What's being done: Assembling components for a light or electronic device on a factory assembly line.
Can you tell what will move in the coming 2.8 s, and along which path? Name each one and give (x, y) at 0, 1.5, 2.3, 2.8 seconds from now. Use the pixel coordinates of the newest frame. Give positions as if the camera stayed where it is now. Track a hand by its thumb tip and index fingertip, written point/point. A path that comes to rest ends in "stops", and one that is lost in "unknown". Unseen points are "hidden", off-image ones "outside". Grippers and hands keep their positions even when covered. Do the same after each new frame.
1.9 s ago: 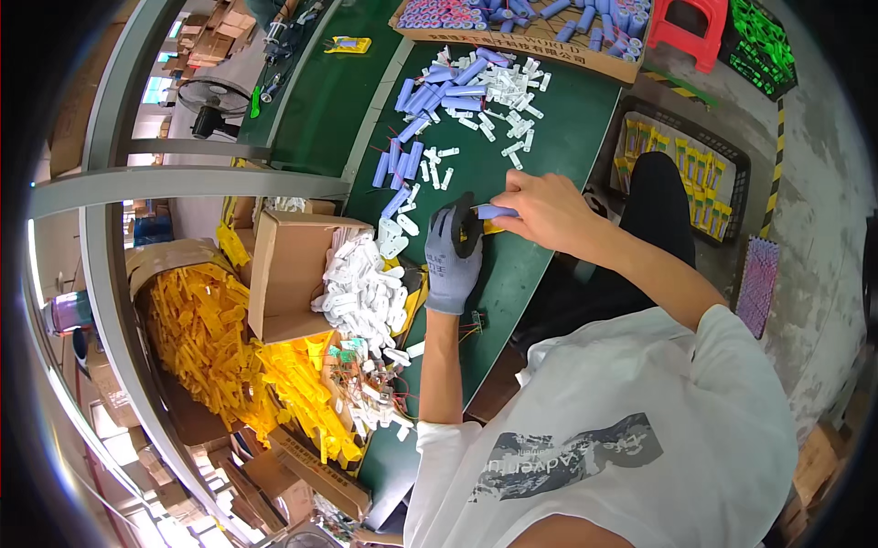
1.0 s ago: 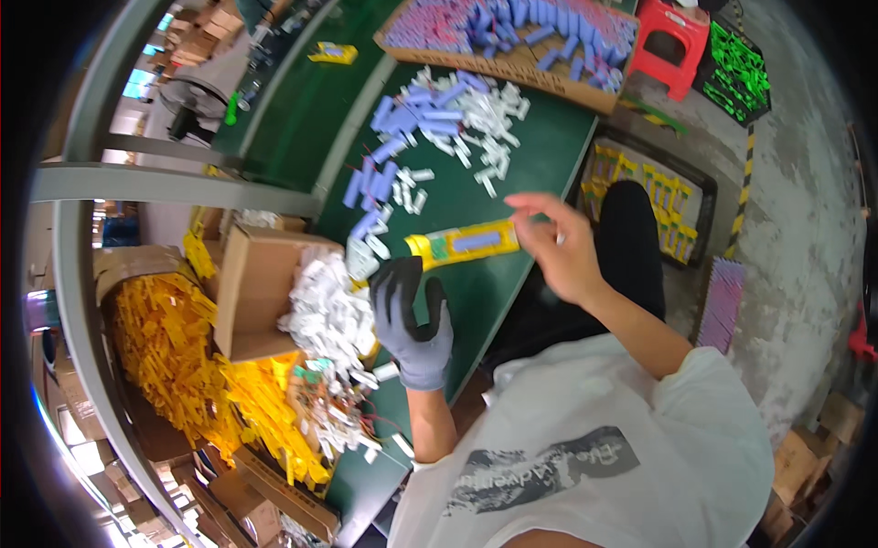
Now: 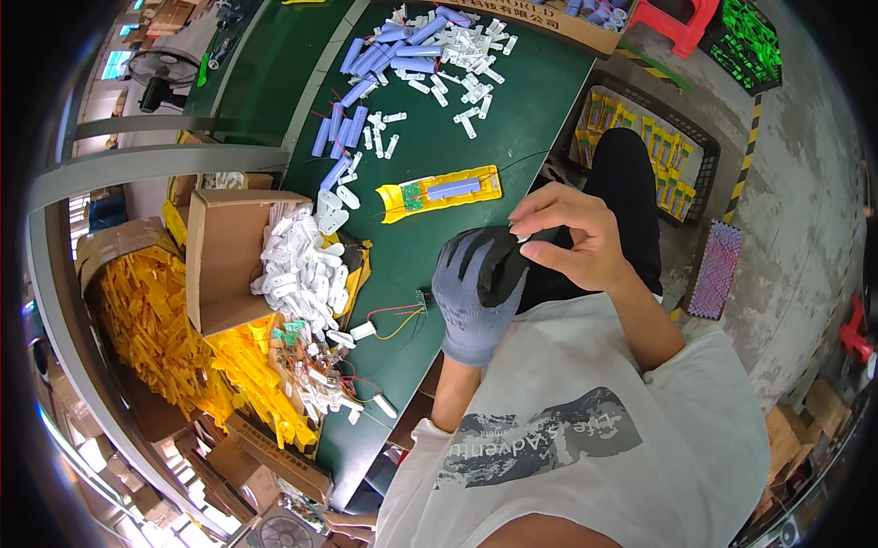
blue cylindrical battery: (454, 189) (459, 190) (477, 170) (274, 51)
yellow plastic housing with circuit board: (439, 193) (439, 194) (459, 173) (269, 56)
left hand: (513, 259)/(503, 233) (494, 208)/(466, 180) (510, 224)/(487, 192) (571, 226)/(561, 196)
right hand: (525, 248)/(522, 238) (523, 196)/(513, 190) (515, 187)/(523, 170) (293, 63)/(302, 48)

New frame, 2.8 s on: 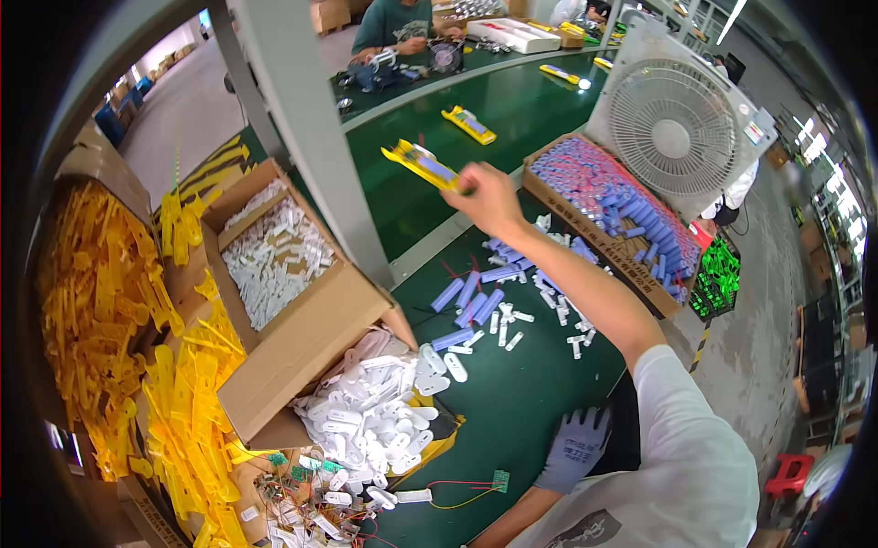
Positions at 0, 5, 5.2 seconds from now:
blue cylindrical battery: (435, 167) (393, 165) (393, 165)
yellow plastic housing with circuit board: (423, 166) (400, 144) (400, 144)
left hand: (603, 429)/(601, 408) (223, 382)/(192, 368) (236, 384)/(213, 372)

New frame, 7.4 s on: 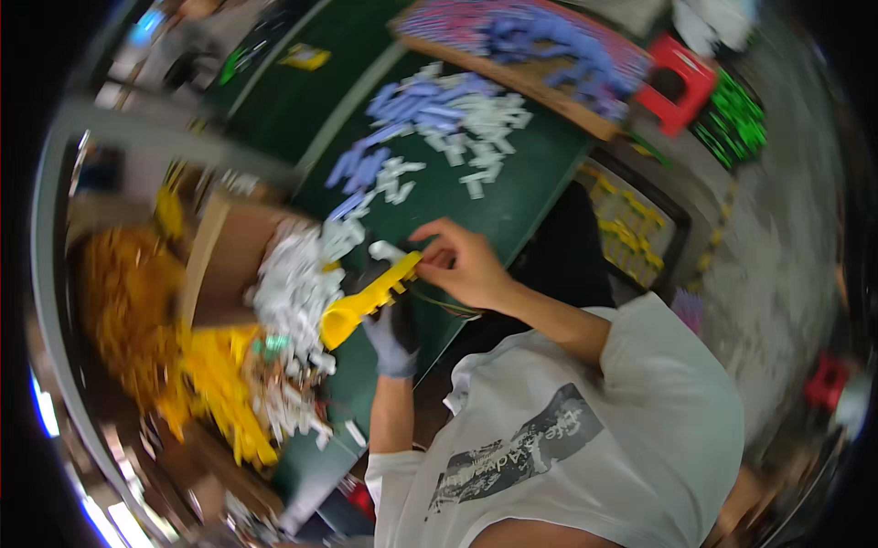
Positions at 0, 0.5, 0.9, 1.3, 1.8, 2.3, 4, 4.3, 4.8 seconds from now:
yellow plastic housing: (368, 299) (371, 251) (361, 251) (391, 238) (419, 244) (418, 247) (424, 243) stops
green circuit board with wires: hidden hidden (515, 274) (512, 244) (440, 228) (443, 231) (429, 224) stops
left hand: (387, 291)/(381, 270) (402, 254)/(390, 240) (391, 253)/(370, 244) (412, 249)/(380, 230) (429, 254)/(392, 217) (423, 248)/(386, 219) (409, 247)/(395, 218) stops
right hand: (420, 269)/(418, 241) (452, 286)/(452, 258) (506, 291)/(497, 260) (502, 249)/(494, 243) (422, 208)/(438, 232) (442, 232)/(441, 228) (426, 226)/(429, 215) stops

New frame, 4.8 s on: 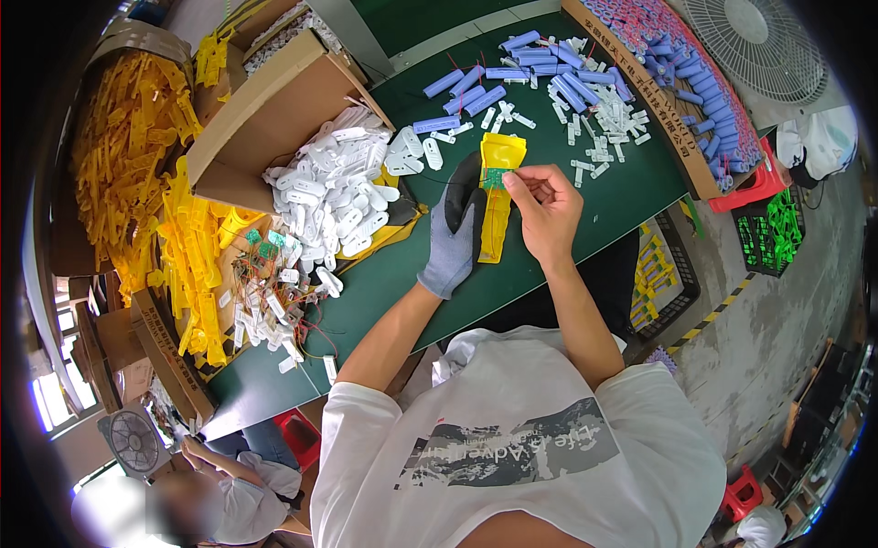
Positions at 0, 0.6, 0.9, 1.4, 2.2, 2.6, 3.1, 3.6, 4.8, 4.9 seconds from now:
yellow plastic housing: (497, 197) (491, 202) (492, 200) (500, 200) (500, 205) (499, 205) (496, 203) (478, 211) (484, 211) (470, 207)
green circuit board with wires: (494, 178) (489, 183) (490, 182) (500, 180) (503, 183) (498, 184) (498, 182) (473, 193) (481, 212) (464, 200)
left hand: (481, 196)/(475, 160) (480, 192)/(468, 158) (479, 190)/(471, 158) (486, 193)/(475, 155) (486, 199)/(491, 163) (483, 195)/(471, 154) (482, 190)/(471, 155) (478, 191)/(448, 149) (479, 218)/(478, 192) (467, 208)/(461, 183)
right hand: (507, 177)/(514, 175) (513, 179)/(512, 179) (505, 185)/(509, 194) (515, 185)/(519, 192) (515, 187)/(520, 195) (512, 189)/(517, 191) (513, 187)/(515, 190) (599, 177)/(605, 182) (435, 163)/(453, 149) (442, 165)/(452, 151)

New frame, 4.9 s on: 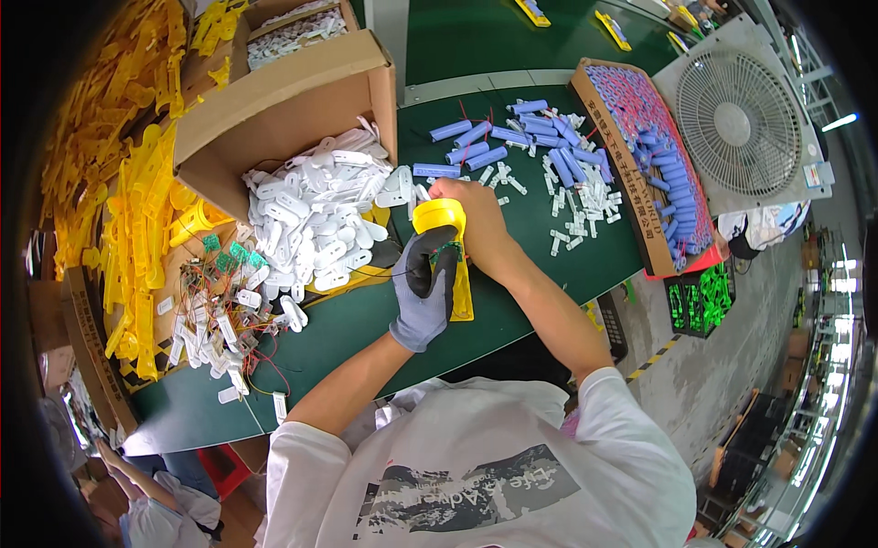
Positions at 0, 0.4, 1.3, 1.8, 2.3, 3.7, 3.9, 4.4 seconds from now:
yellow plastic housing: (451, 259) (433, 249) (450, 252) (453, 250) (450, 252) (454, 257) stops
green circuit board with wires: (446, 251) (418, 229) (440, 233) (444, 231) (440, 231) (454, 238) stops
white oval plastic cover: (423, 193) (439, 174) (474, 254) (490, 293) (490, 274) (472, 238) stops
left hand: (446, 258)/(447, 233) (425, 232)/(421, 215) (449, 236)/(447, 216) (451, 235)/(450, 216) (449, 238)/(447, 218) (454, 244)/(454, 224) stops
right hand: (424, 209)/(437, 197) (440, 187)/(439, 184) (474, 243)/(463, 232) (507, 246)/(513, 245) (483, 283)/(485, 276) (460, 256)/(467, 222) stops

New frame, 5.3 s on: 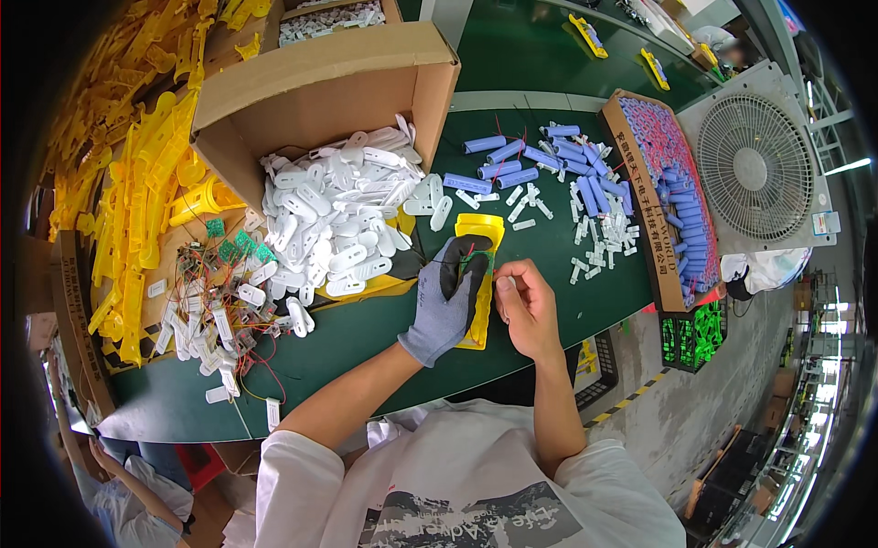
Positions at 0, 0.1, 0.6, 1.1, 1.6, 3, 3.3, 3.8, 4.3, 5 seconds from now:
white oval plastic cover: hidden hidden hidden hidden (511, 285) (506, 288) (508, 262) (502, 262) (493, 260) (502, 264)
right hand: (498, 279)/(495, 279) (497, 277)/(495, 279) (505, 273)/(502, 284) (500, 272)/(497, 280) (504, 266)/(497, 273) (510, 280)/(520, 271) (491, 277)/(502, 253) (493, 282)/(500, 241) (490, 279)/(497, 245) (497, 282)/(501, 249)

